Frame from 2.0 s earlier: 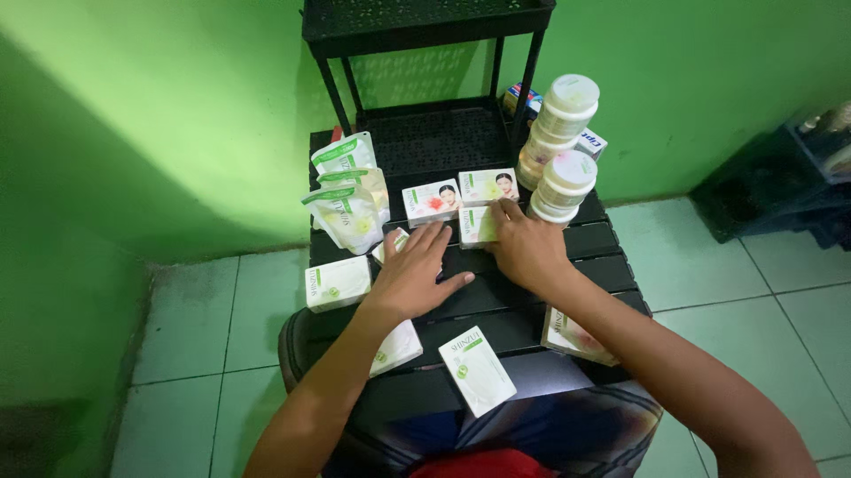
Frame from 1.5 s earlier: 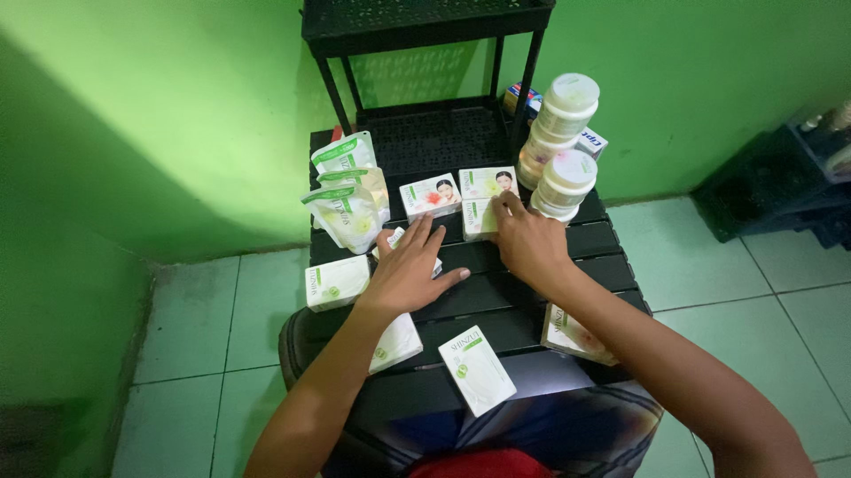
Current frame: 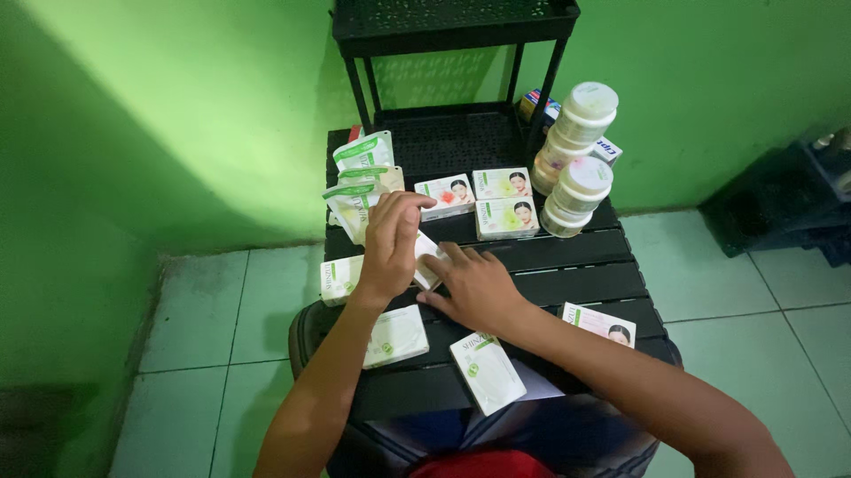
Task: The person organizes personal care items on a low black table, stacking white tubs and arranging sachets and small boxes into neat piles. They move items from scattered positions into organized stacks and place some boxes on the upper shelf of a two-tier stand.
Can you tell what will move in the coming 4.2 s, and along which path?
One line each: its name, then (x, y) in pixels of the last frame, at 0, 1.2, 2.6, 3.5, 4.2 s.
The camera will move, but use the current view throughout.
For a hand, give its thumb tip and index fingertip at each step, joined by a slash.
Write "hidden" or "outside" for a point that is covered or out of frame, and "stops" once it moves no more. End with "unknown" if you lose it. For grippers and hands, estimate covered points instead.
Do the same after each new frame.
white soap box with orange flower: (425, 260) (432, 273) (490, 241) (606, 267) (609, 265)
white soap box with green flower: (488, 372) (488, 372) (488, 372) (488, 372) (476, 350)
left hand: (412, 208)/(431, 207) (419, 212)/(436, 214) (475, 273)/(454, 209) (451, 240)/(446, 211) (458, 247)/(454, 219)
right hand: (421, 302)/(427, 261) (434, 309)/(434, 258) (498, 283)/(500, 220) (600, 291)/(618, 241) (472, 381)/(484, 313)

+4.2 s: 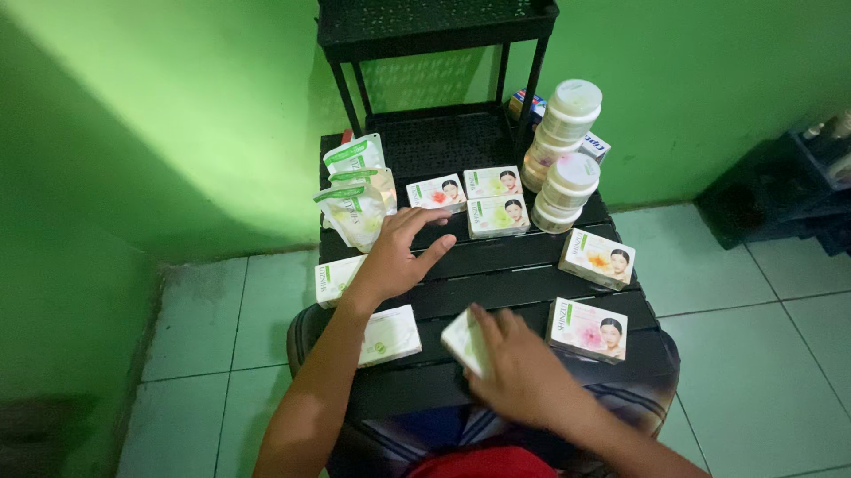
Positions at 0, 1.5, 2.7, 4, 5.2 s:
white soap box with green flower: (471, 345) (490, 258) (490, 253) (503, 249) (502, 248)
left hand: (450, 243)/(446, 216) (478, 291)/(455, 232) (463, 249)/(459, 231) (470, 263)/(465, 228) (390, 206)/(399, 207)
right hand: (467, 376)/(478, 309) (504, 233)/(506, 236) (479, 276)/(515, 206) (527, 265)/(521, 237) (381, 298)/(387, 271)

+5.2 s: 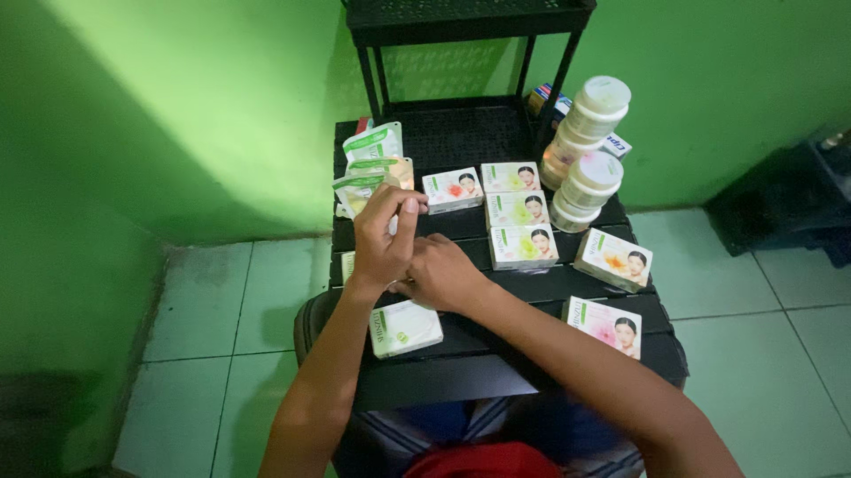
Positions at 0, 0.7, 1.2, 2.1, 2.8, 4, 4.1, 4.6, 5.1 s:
white soap box with green flower: (364, 267) (480, 225) (495, 234) (498, 239) (499, 242) (529, 285) stops
left hand: (412, 199)/(421, 200) (441, 221)/(452, 184) (478, 265)/(468, 193) (483, 268)/(463, 213) (479, 269)/(465, 218) (492, 309)/(485, 264) (496, 310)/(483, 272) (492, 308)/(484, 275) (493, 292)/(489, 271)
right hand: (394, 292)/(401, 265) (510, 219)/(487, 225) (531, 202)/(494, 226) (500, 219)/(513, 215) (471, 244)/(518, 215) (535, 317)/(532, 257) (532, 315)/(532, 258) (537, 313)/(546, 255) (534, 310)/(548, 248)

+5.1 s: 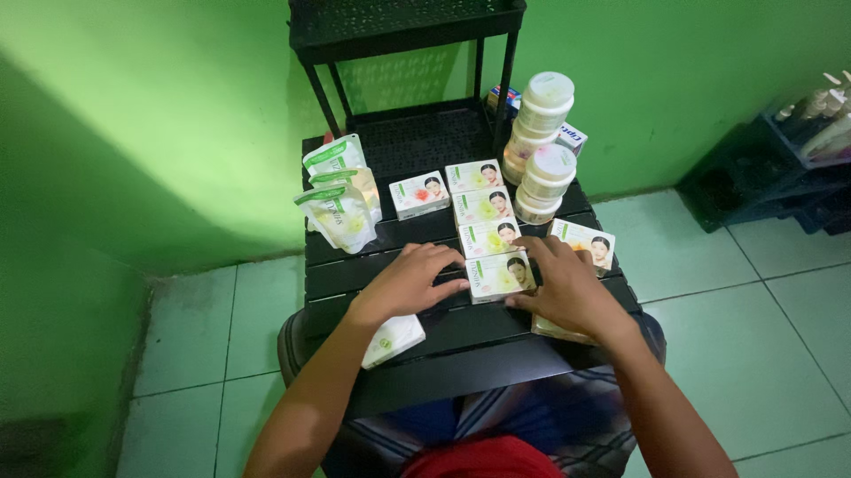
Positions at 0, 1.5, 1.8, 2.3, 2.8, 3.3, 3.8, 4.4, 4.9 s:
white soap box with orange flower: (582, 246) (467, 238) (460, 231) (452, 245) (419, 231) (414, 224) (413, 220) (423, 215) (423, 215)
white soap box with green flower: (500, 276) (482, 282) stops
left hand: (466, 288)/(462, 267) (451, 258)/(436, 208) (447, 253)/(425, 198) (442, 275)/(431, 215) (417, 257)/(403, 213) (406, 244)/(399, 226) (410, 237)/(400, 226) (414, 239)/(402, 214) (416, 234)/(404, 217)
right hand: (509, 301)/(516, 239) (477, 267)/(489, 208) (477, 256)/(490, 201) (468, 270)/(477, 214) (440, 250)/(433, 206) (435, 248)/(432, 195) (440, 245)/(435, 194) (462, 247)/(465, 188) (542, 289)/(555, 227)

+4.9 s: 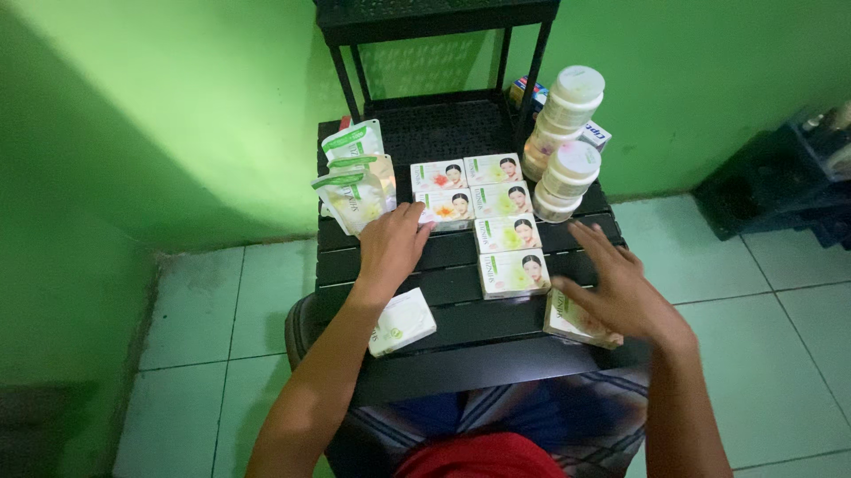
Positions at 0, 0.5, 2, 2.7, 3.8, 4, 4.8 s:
white soap box with pink flower: (581, 320) (595, 318) (474, 233) (468, 235) (444, 245) stops
white soap box with blue flower: (400, 321) (400, 321) (400, 321) (400, 321) (400, 321) (400, 321) (452, 238)
left hand: (431, 226)/(420, 208) (437, 222)/(421, 200) (473, 263)/(453, 200) (445, 265)/(446, 206) (433, 217)/(416, 227) (433, 218)/(417, 224) (423, 213)/(426, 200)
right hand: (558, 289)/(574, 226) (577, 347)/(585, 290) (487, 231)/(493, 208) (485, 265)/(488, 202) (461, 269)/(467, 218) (449, 294)/(455, 232) (473, 268)/(480, 212)

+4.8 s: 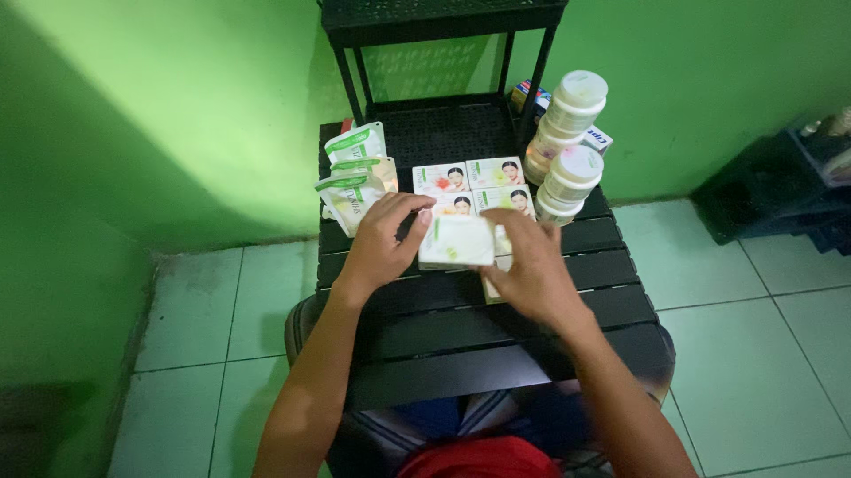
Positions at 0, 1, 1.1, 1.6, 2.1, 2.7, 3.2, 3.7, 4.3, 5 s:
white soap box with blue flower: (456, 242) (469, 217) (470, 216) (460, 208) (467, 210) (467, 222) (457, 278) (454, 284) stops
left hand: (427, 216)/(430, 203) (455, 255)/(447, 193) (448, 251)/(451, 194) (434, 237)/(434, 187) (446, 227)/(429, 198) (458, 254)/(441, 188) (448, 311)/(458, 254) (448, 318)/(449, 260) (475, 295)/(458, 229) (473, 285)/(459, 235)
right hand: (476, 271)/(484, 215) (486, 248)/(483, 205) (486, 247)/(485, 204) (476, 240)/(467, 187) (486, 221)/(500, 180) (498, 211)/(494, 197) (484, 225)/(490, 229) (484, 222)/(490, 222) (493, 208)/(493, 215) (496, 215)/(503, 216)

